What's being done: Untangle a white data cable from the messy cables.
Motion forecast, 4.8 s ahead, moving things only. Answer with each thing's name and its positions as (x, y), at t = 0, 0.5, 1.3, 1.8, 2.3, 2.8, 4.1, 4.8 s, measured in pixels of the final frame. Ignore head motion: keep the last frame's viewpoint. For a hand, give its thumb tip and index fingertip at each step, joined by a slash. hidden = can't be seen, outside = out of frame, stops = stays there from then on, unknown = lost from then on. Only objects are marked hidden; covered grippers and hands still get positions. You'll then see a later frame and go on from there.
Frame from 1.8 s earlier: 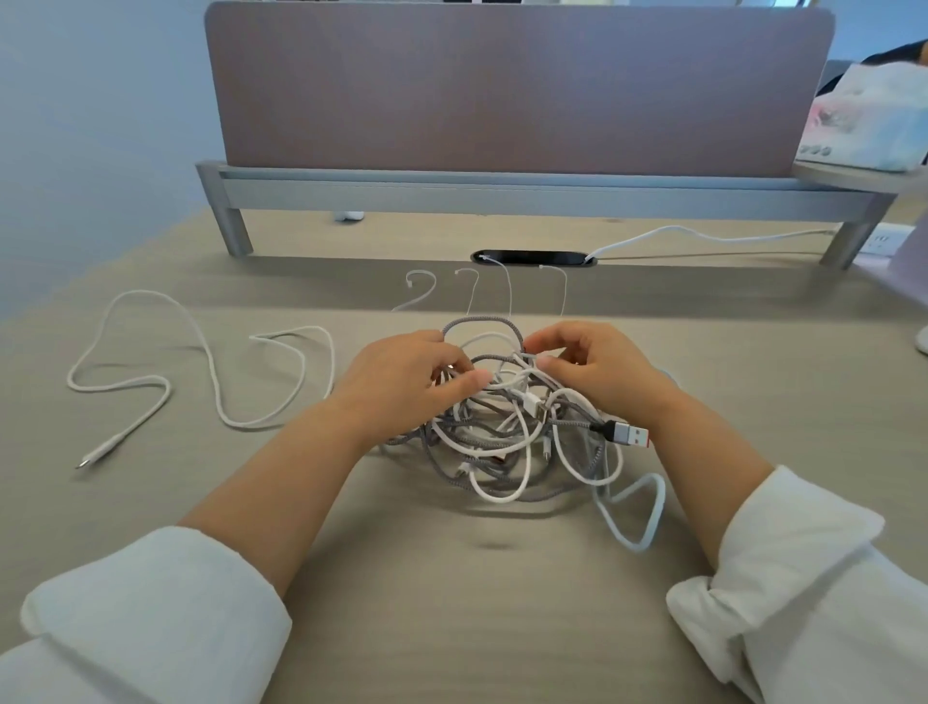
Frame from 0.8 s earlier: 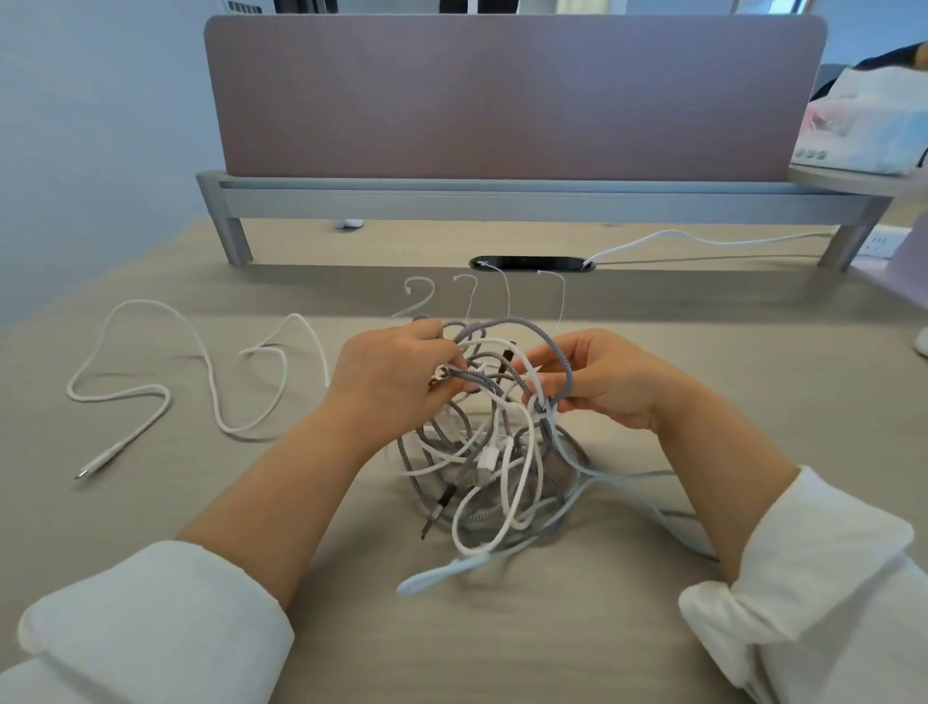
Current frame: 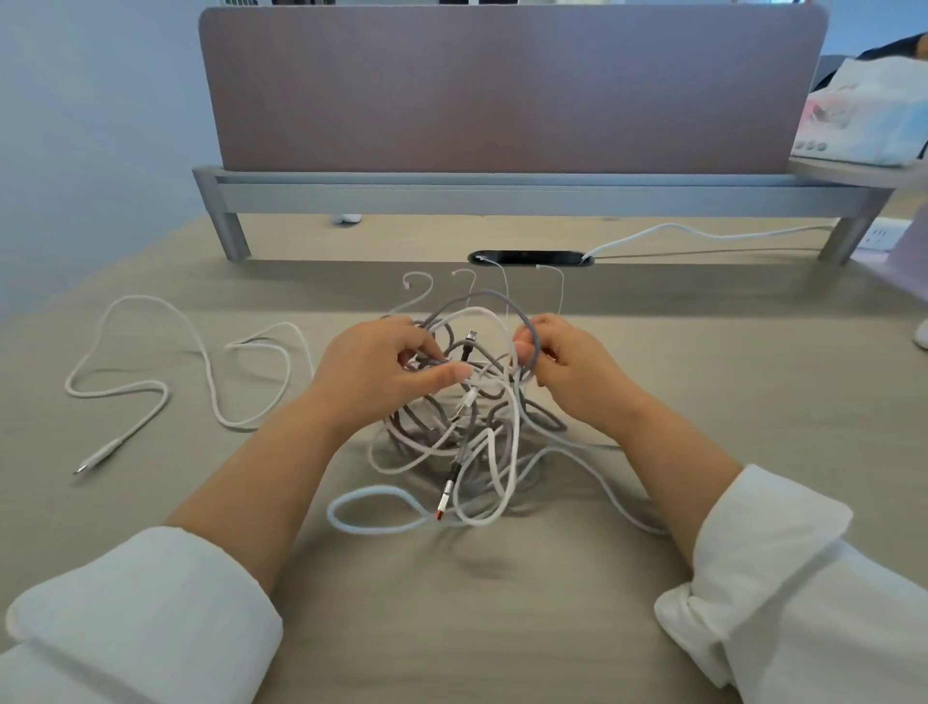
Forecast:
tangled bundle of cables: (467, 414) (451, 424) (463, 451) (455, 411) (467, 391) (461, 400) (456, 422) (469, 396)
white data cable: (220, 417) (224, 411) (220, 418) (218, 418) (225, 414) (222, 414) (195, 436) (169, 448)
left hand: (474, 371)/(440, 369) (445, 364)/(434, 352) (499, 407)/(485, 402) (393, 342)/(406, 346) (423, 365)/(425, 349) (451, 372)/(435, 349) (503, 386)/(488, 333) (494, 398)/(465, 349)
right hand: (515, 347)/(512, 361) (502, 352)/(493, 358) (491, 356)/(482, 370) (499, 362)/(487, 356) (559, 355)/(550, 337) (527, 336)/(508, 342) (479, 349)/(488, 358) (568, 306)/(551, 324)

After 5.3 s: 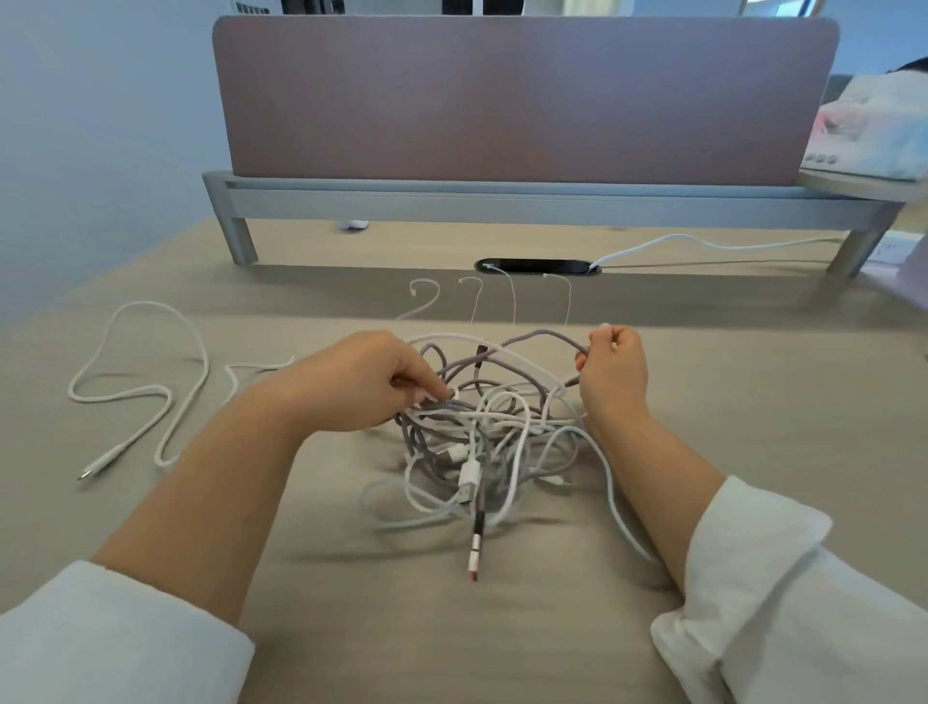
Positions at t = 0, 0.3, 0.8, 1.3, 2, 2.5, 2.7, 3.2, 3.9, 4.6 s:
tangled bundle of cables: (478, 428) (469, 422) (463, 445) (496, 412) (513, 422) (502, 392) (510, 394) (506, 406) (499, 411) (495, 423)
white data cable: (165, 463) (215, 440) (200, 447) (199, 448) (202, 451) (211, 449) (249, 417) (258, 405) (272, 383) (276, 383)
left hand: (423, 386)/(453, 394) (436, 364)/(448, 362) (449, 352)/(457, 351) (381, 311)/(390, 314) (461, 320)/(439, 337) (400, 298)/(393, 326) (448, 360)/(457, 355) (448, 363)/(443, 362) (476, 360)/(478, 382) (480, 372)/(472, 372)
right hand: (604, 320)/(591, 335) (521, 313)/(535, 321) (429, 381)/(446, 384) (499, 362)/(502, 372) (510, 378)/(515, 380) (498, 375)/(507, 342) (495, 398)/(504, 329) (583, 337)/(560, 336) (534, 358)/(527, 339) (523, 356)/(515, 363)

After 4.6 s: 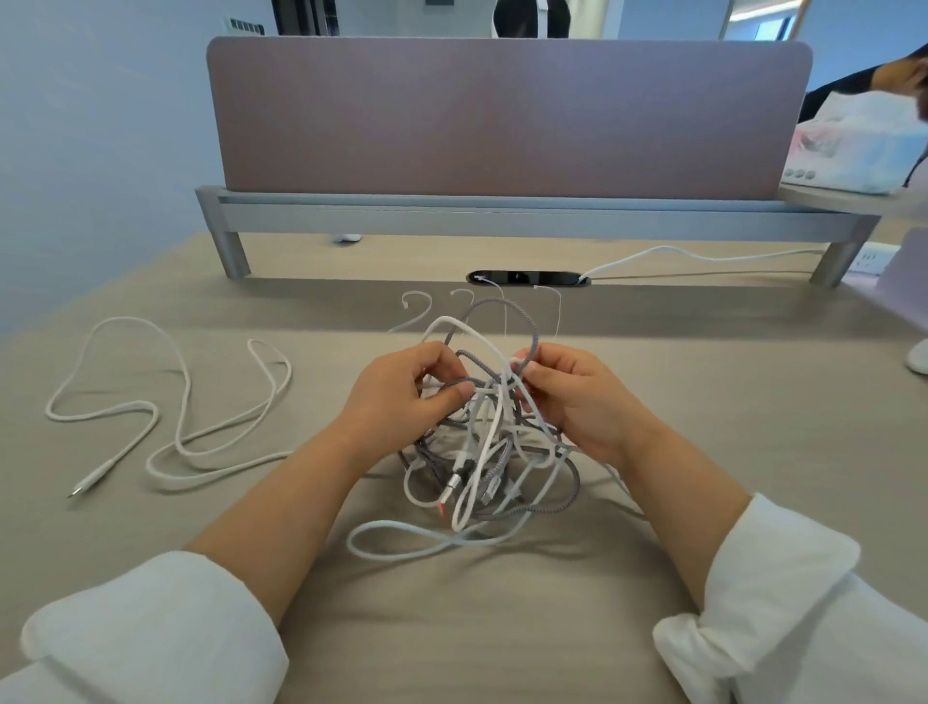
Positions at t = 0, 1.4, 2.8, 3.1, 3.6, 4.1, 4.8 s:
tangled bundle of cables: (486, 435) (445, 425) (470, 416) (471, 424) (503, 414) (495, 424) (496, 440)
white data cable: (267, 398) (272, 385) (277, 379) (280, 380) (287, 373) (287, 356) (289, 351)
left hand: (471, 385)/(462, 385) (438, 368)/(431, 370) (428, 395)/(437, 370) (451, 366)/(442, 359) (445, 335)/(411, 329) (479, 387)/(464, 397) (495, 415)/(460, 380)
right hand: (513, 369)/(505, 376) (523, 357)/(511, 377) (460, 373)/(456, 343) (448, 391)/(470, 387) (495, 377)/(492, 371) (498, 384)/(494, 362) (511, 416)/(508, 410)

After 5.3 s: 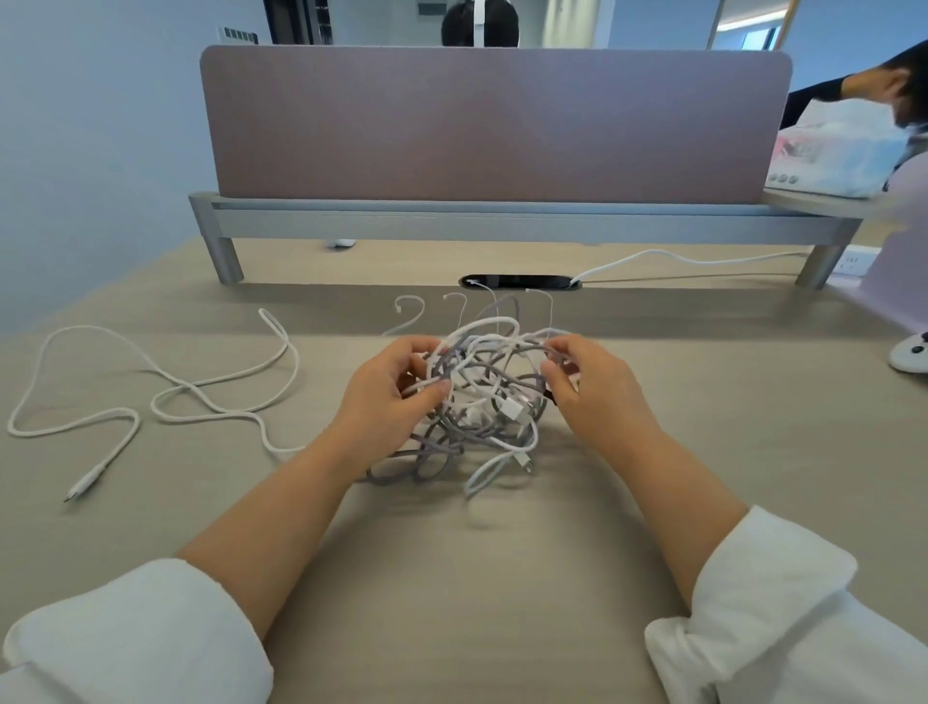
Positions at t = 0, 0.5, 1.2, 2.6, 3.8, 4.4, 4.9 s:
tangled bundle of cables: (478, 399) (459, 396) (467, 408) (480, 395) (471, 399) (474, 427) (484, 449)
left hand: (447, 380)/(452, 350) (402, 378)/(404, 395) (433, 378)/(407, 351) (462, 390)/(433, 362) (421, 356)/(418, 337) (399, 331)/(408, 365) (482, 380)/(487, 339)
right hand: (544, 361)/(541, 346) (514, 358)/(508, 391) (509, 386)/(522, 366) (550, 345)/(576, 359) (566, 354)/(562, 360) (525, 383)/(514, 377) (498, 378)/(501, 384)

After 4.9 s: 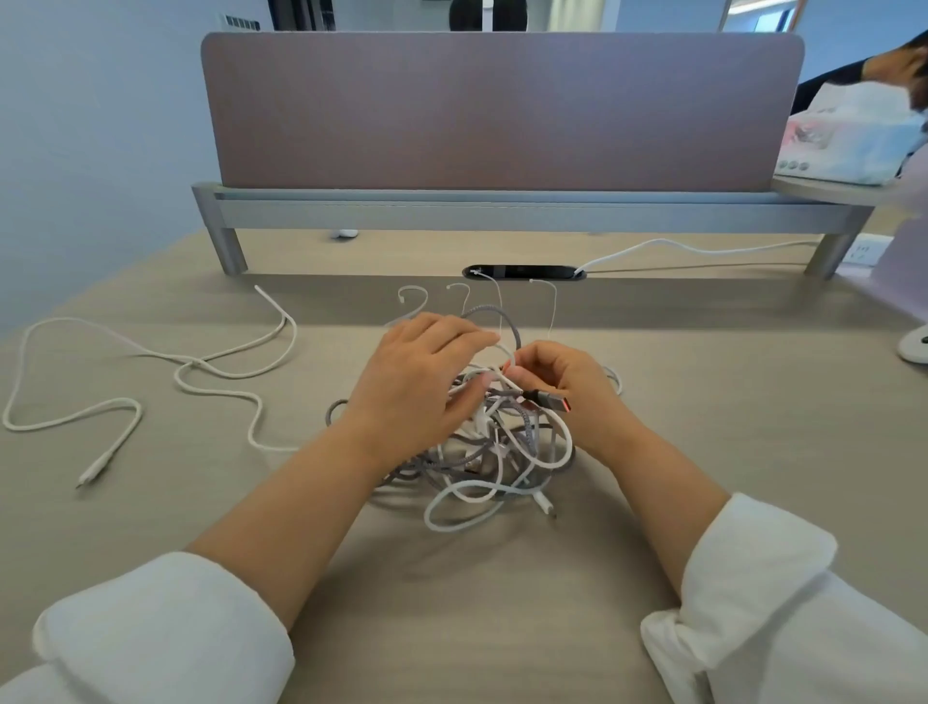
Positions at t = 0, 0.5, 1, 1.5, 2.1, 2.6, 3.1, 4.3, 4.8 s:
tangled bundle of cables: (486, 438) (476, 441) (499, 419) (488, 429) (455, 428) (462, 417) (443, 409) (452, 415) (488, 416)
left hand: (484, 369)/(488, 329) (471, 325)/(472, 336) (396, 323)/(421, 302) (468, 329)/(465, 337) (453, 321)/(456, 331) (481, 352)/(477, 350) (413, 383)/(384, 373) (413, 342)/(397, 307) (411, 346)/(398, 308)
right hand: (500, 368)/(503, 374) (510, 373)/(512, 362) (534, 338)/(528, 339) (507, 348)/(508, 350) (483, 388)/(477, 376) (535, 326)/(524, 335) (580, 336)/(556, 350) (457, 347)/(446, 309) (465, 367)/(475, 370)

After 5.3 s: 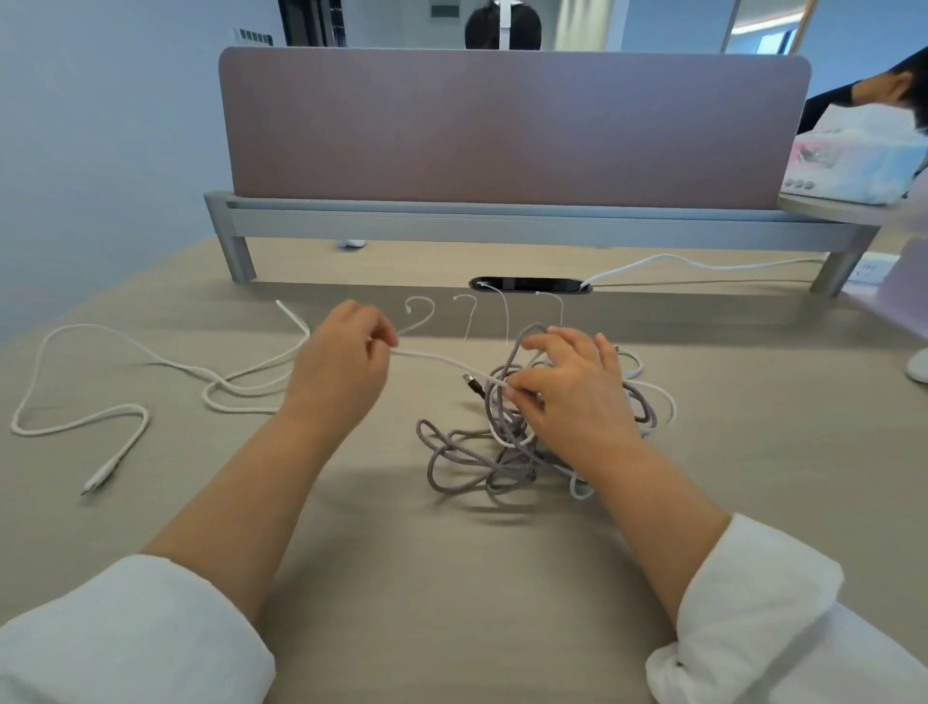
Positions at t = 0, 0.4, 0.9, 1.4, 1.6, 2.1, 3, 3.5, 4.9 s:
tangled bundle of cables: (515, 428) (514, 431) (519, 400) (520, 420) (521, 439) (498, 434) (491, 415) (477, 432) (492, 412)
left hand: (371, 344)/(391, 348) (488, 383)/(473, 391) (424, 333)/(415, 349) (497, 410)/(476, 407) (502, 410)/(488, 421) (481, 380)/(457, 390) (451, 363)/(439, 369) (462, 360)/(451, 375) (466, 352)/(472, 375)
right hand: (508, 399)/(513, 404) (501, 389)/(507, 392) (514, 373)/(508, 347) (551, 357)/(509, 332) (499, 391)/(458, 380) (482, 419)/(496, 407) (603, 345)/(607, 360) (469, 395)/(492, 399) (508, 381)/(469, 355)

